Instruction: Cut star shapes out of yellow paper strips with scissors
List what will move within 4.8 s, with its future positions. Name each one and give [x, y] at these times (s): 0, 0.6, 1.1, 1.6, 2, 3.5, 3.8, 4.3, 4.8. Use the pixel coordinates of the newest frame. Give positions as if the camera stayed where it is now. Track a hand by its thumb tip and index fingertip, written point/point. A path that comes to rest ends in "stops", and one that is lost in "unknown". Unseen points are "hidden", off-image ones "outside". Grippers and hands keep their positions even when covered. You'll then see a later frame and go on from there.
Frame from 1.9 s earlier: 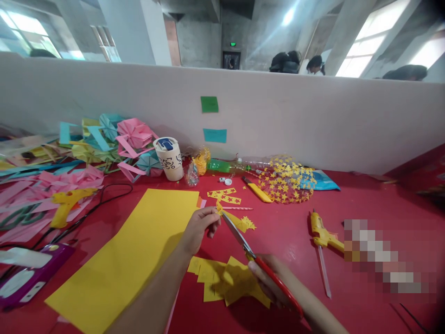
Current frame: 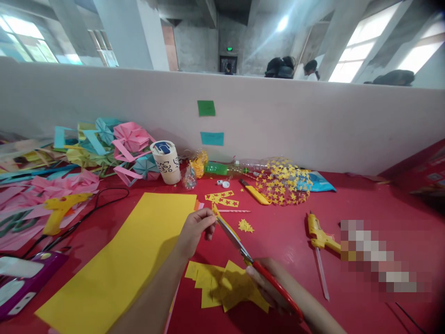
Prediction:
red and yellow handled scissors: [253, 263] [254, 263] [253, 263] [252, 264] [274, 240] [285, 236] [282, 236] [275, 238] [272, 237]
yellow paper strip with star cutouts: [227, 224] [233, 218] [234, 215] [233, 214] [241, 223] [244, 237] [240, 238] [240, 229] [251, 231]
left hand: [215, 216]/[214, 224] [216, 217]/[214, 227] [219, 217]/[217, 230] [219, 217]/[218, 228] [224, 224]/[224, 235] unknown
right hand: [241, 270]/[258, 281] [243, 266]/[256, 283] [244, 266]/[255, 285] [237, 268]/[254, 285] [258, 240]/[259, 256] [267, 238]/[269, 252] [264, 240]/[266, 249] [259, 245]/[263, 256] [259, 242]/[263, 254]

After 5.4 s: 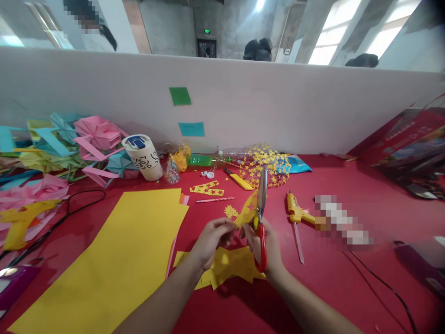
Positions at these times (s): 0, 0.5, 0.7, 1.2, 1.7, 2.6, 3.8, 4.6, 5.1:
red and yellow handled scissors: [260, 222] [255, 225] [253, 226] [240, 241] stops
yellow paper strip with star cutouts: [247, 211] [248, 210] [229, 202] [217, 192] [226, 199] [227, 203] stops
left hand: [235, 226]/[234, 231] [233, 222]/[233, 231] [216, 210]/[216, 218] [199, 200]/[200, 209] [205, 205]/[206, 212] stops
right hand: [243, 224]/[245, 230] [239, 226]/[243, 232] [240, 231]/[246, 239] [231, 245]/[240, 258] [234, 242]/[240, 258] [233, 241]/[242, 258] [232, 243]/[241, 260] [231, 241]/[244, 259] [231, 242]/[244, 257]

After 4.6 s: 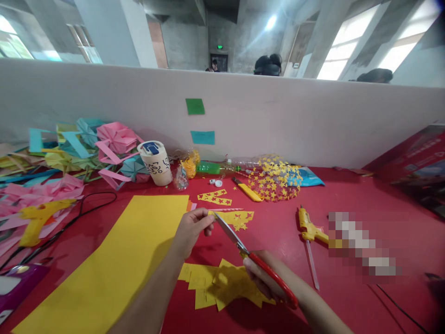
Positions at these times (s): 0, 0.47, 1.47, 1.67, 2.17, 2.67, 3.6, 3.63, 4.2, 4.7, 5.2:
yellow paper strip with star cutouts: [235, 217] [235, 217] [226, 196] [226, 196] [226, 199] [234, 205] [230, 212] [231, 213] [238, 209] [234, 218] [216, 217]
left hand: [215, 215]/[212, 223] [214, 215]/[212, 223] [215, 217]/[213, 231] [215, 216]/[214, 230] [214, 216]/[217, 225] [212, 213]/[213, 219] [209, 214]/[208, 219] [209, 214]/[207, 219] [216, 215]/[220, 222] [214, 212]/[219, 211] [207, 209]/[208, 216]
right hand: [241, 257]/[254, 278] [241, 258]/[254, 276] [238, 258]/[246, 279] [239, 257]/[247, 278] [238, 257]/[248, 277] [236, 255]/[248, 274] [239, 259]/[252, 278] [239, 259]/[253, 278] [237, 252]/[248, 269] [235, 258]/[247, 270] [235, 262]/[247, 278]

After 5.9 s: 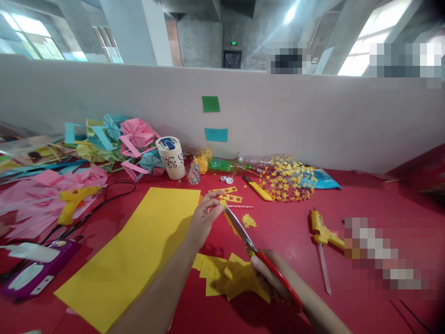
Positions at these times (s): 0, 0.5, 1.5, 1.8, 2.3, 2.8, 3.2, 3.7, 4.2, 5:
yellow paper strip with star cutouts: [229, 218] [229, 219] [235, 220] [243, 218] [244, 219] [241, 223] [226, 215] [223, 220] [222, 220] [221, 216]

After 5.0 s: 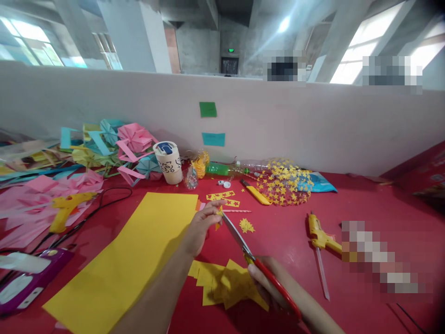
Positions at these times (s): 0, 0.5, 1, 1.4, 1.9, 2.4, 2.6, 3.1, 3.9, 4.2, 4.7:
red and yellow handled scissors: [254, 261] [254, 261] [255, 261] [255, 261] [255, 260] [255, 260] [254, 260] [254, 259] [255, 259] [254, 258] [274, 235]
yellow paper strip with star cutouts: [218, 221] [216, 222] [216, 222] [215, 222] [215, 223] [220, 231] [218, 226] [224, 227] [226, 230] [221, 235] [224, 219]
small yellow paper star: hidden hidden hidden hidden hidden hidden hidden hidden [224, 213] [224, 212] [241, 222]
left hand: [220, 216]/[219, 224] [220, 216]/[220, 225] [220, 216]/[219, 226] [219, 216]/[218, 226] [218, 216]/[219, 226] [219, 217]/[217, 223] [219, 214]/[219, 224] [223, 215]/[223, 226] [224, 214]/[224, 224] [224, 214]/[222, 224] [241, 221]/[241, 228]
right hand: [245, 262]/[255, 282] [245, 262]/[258, 280] [243, 263]/[257, 281] [244, 261]/[259, 280] [243, 263]/[257, 281] [245, 261]/[258, 280] [246, 261]/[256, 282] [247, 260]/[253, 282] [246, 256]/[254, 280] [243, 257]/[254, 279] [263, 233]/[267, 252]

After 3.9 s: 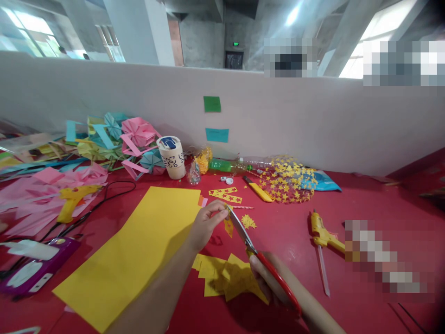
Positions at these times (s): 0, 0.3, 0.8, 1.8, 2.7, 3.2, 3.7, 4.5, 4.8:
red and yellow handled scissors: [257, 255] [256, 254] [277, 232] [282, 231] [279, 229] [259, 246] [277, 231] [268, 246] [267, 245]
yellow paper strip with star cutouts: [229, 225] [224, 231] [226, 215] [230, 195] [230, 195] [230, 195] [230, 195] hidden hidden
plain yellow paper strip: hidden hidden hidden hidden [256, 269] [252, 265] [250, 241] [226, 212] [226, 212]
small yellow paper star: [227, 209] [227, 208] [243, 218] hidden hidden hidden hidden hidden hidden
left hand: [227, 210]/[227, 220] [226, 210]/[225, 220] [243, 218]/[243, 225] unknown
right hand: [248, 252]/[255, 275] [245, 253]/[255, 275] [266, 230]/[269, 249] [270, 229]/[273, 248] [267, 229]/[269, 244] [260, 255]/[262, 257] [265, 235]/[270, 246] [259, 248]/[269, 264] [259, 246]/[267, 263]

